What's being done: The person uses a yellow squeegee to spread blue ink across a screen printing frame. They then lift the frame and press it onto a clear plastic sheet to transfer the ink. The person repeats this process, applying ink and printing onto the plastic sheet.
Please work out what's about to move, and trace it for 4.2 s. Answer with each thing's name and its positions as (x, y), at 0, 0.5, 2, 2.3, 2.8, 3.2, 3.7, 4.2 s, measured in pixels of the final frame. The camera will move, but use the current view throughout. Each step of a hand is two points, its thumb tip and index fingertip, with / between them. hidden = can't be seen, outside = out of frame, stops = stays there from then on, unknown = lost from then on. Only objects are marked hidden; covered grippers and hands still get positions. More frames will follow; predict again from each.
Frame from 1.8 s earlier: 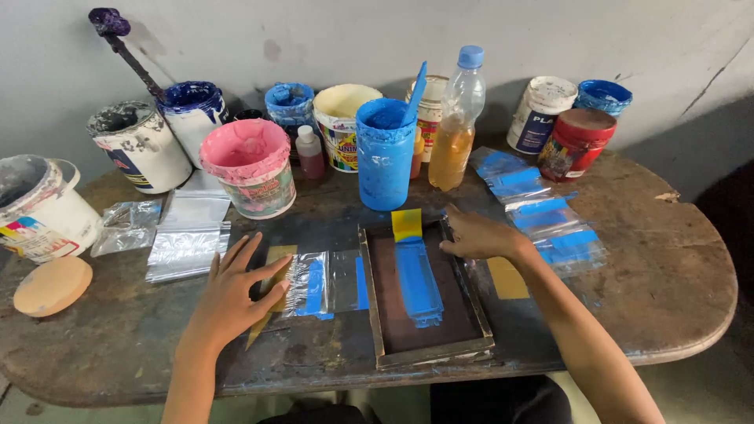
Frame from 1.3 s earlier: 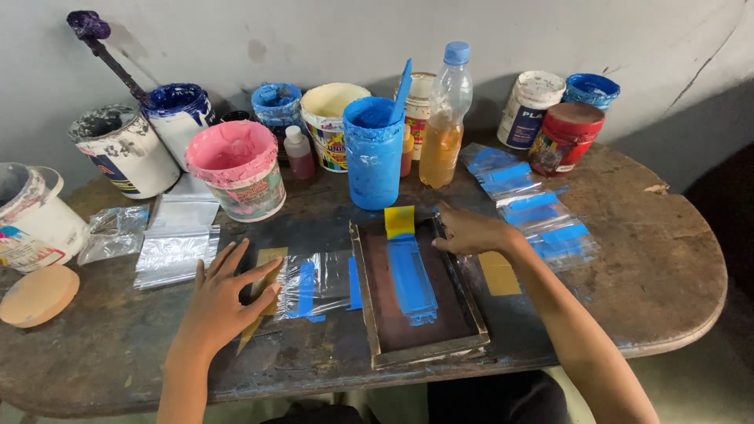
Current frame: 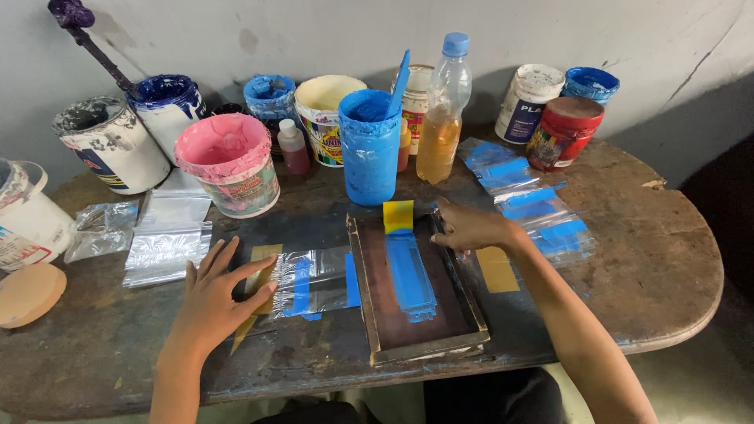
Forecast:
wooden screen printing frame: (416, 285) (417, 285) (466, 268) (457, 275) (454, 277) stops
yellow squeegee: (398, 217) (398, 217) (451, 198) (442, 206) (437, 210) (434, 213) stops
left hand: (273, 287)/(275, 262) (274, 288)/(276, 261) (272, 290)/(278, 265) (265, 284)/(274, 251) (263, 283)/(264, 253) stops
right hand: (431, 243)/(434, 200) (434, 242)/(434, 197) (488, 223)/(489, 195) (476, 230)/(478, 193) (473, 231)/(474, 187) (469, 231)/(468, 191) stops

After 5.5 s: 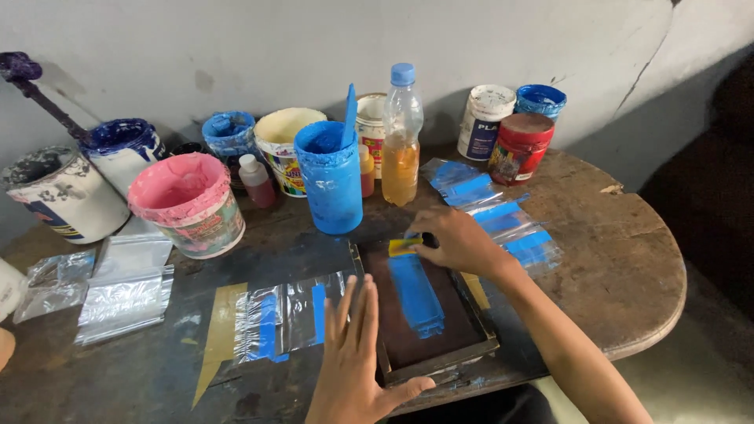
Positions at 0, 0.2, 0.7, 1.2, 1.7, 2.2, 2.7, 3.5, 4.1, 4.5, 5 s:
yellow squeegee: (404, 246) (407, 251) (407, 257) (408, 257) (407, 259) (406, 256) (405, 255) (406, 254) (406, 255) (402, 258) (407, 278)
right hand: (408, 250)/(406, 235) (416, 254)/(413, 244) (416, 258)/(416, 254) (417, 258)/(417, 255) (416, 260)/(418, 257) (418, 256)/(418, 254) (416, 255)/(417, 251) (413, 255)/(415, 247) (415, 259)/(410, 246) (426, 252)/(423, 263) (442, 279)/(413, 278)

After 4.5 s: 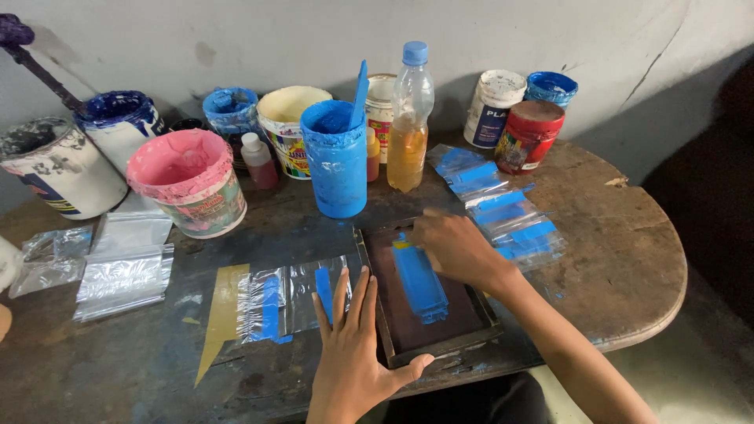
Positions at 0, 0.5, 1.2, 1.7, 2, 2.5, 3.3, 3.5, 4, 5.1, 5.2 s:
yellow squeegee: (405, 244) (410, 264) (424, 306) (424, 279) (413, 239) (407, 244) (422, 303) (428, 317) (426, 295) (407, 260) (411, 270)
right hand: (430, 239)/(427, 250) (446, 266)/(416, 265) (464, 306)/(436, 312) (445, 280)/(417, 280) (433, 238)/(422, 235) (426, 244)/(410, 241) (455, 308)/(426, 306) (465, 326)/(434, 317) (454, 298)/(430, 295) (442, 258)/(418, 262) (448, 270)/(422, 270)

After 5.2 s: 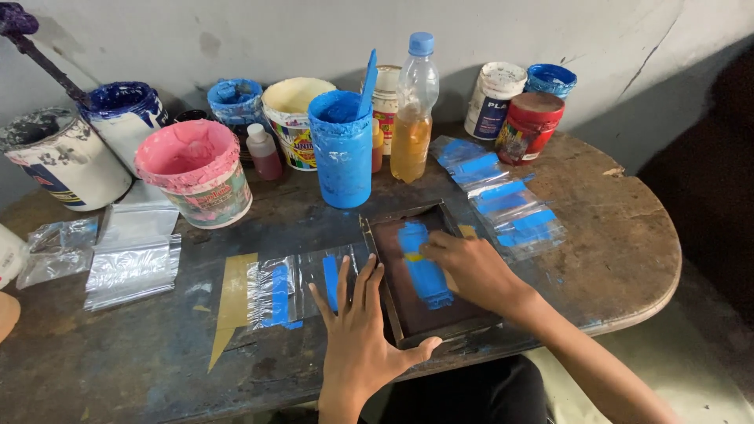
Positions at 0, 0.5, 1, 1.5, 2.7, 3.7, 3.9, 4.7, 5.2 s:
yellow squeegee: (416, 257) (432, 300) (434, 254) (410, 207) stops
left hand: (441, 341)/(379, 269) (441, 343)/(381, 268) (440, 341)/(382, 279) (437, 342)/(390, 273) (441, 358)/(405, 309) (243, 320)/(250, 292) stops
right hand: (453, 256)/(427, 257) (473, 300)/(446, 302) (442, 249)/(429, 239) (418, 202)/(398, 188) (424, 198)/(420, 176) (438, 224)/(440, 204) (439, 224)/(441, 192) stops

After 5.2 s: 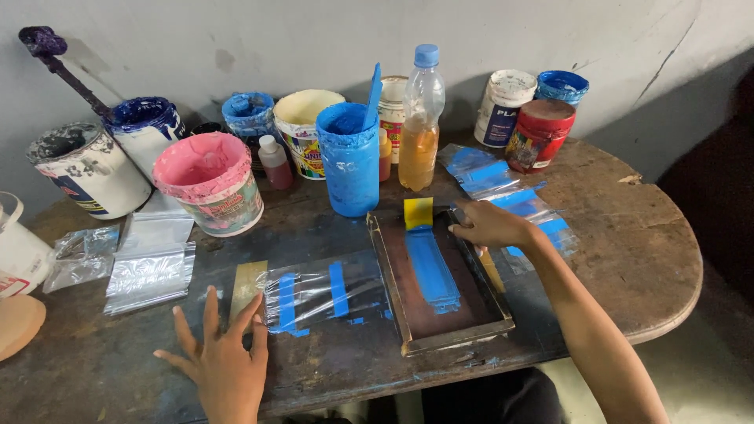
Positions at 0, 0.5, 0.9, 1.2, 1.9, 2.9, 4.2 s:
wooden screen printing frame: (438, 278) (440, 277) (441, 277) (441, 276) (443, 276) (447, 272) (413, 313)
yellow squeegee: (418, 214) (420, 214) (419, 214) (420, 212) (422, 210) (426, 208) (383, 229)
left hand: (260, 322)/(262, 301) (260, 322)/(262, 301) (261, 323)/(264, 301) (261, 323)/(263, 300) (260, 323)/(264, 300) (262, 324)/(264, 300) (393, 390)/(378, 352)
right hand: (450, 230)/(451, 201) (452, 231)/(453, 202) (452, 231)/(453, 202) (452, 230)/(454, 201) (454, 229)/(456, 198) (457, 227)/(458, 197) (425, 237)/(423, 199)

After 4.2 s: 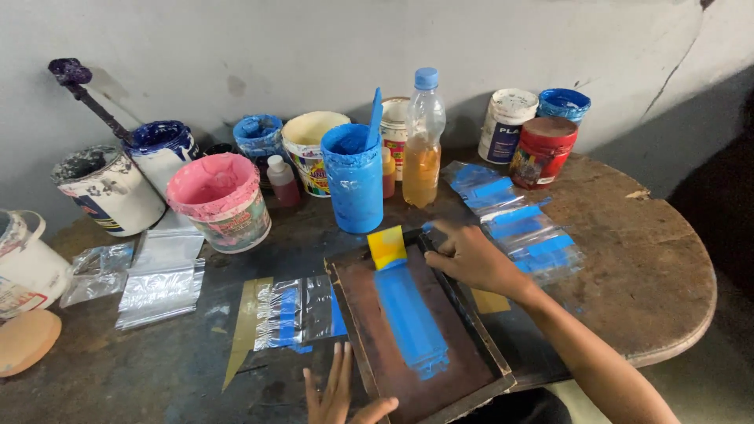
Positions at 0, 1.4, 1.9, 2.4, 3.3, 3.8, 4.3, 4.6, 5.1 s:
wooden screen printing frame: (417, 332) hidden hidden (123, 394) stops
yellow squeegee: (386, 247) hidden hidden (67, 364) stops
clear plastic sheet with blue stripes: (330, 307) (372, 289) (401, 285) (399, 283) (405, 282) (405, 281) (406, 277) (408, 276) (439, 253)
right hand: (428, 255)/(426, 218) (452, 258)/(458, 249) (479, 243)/(474, 209) (483, 239)/(484, 243) (475, 239)/(482, 219) (478, 239)/(482, 222) (495, 234)/(484, 221) (498, 234)/(490, 226) (525, 212)/(520, 206)

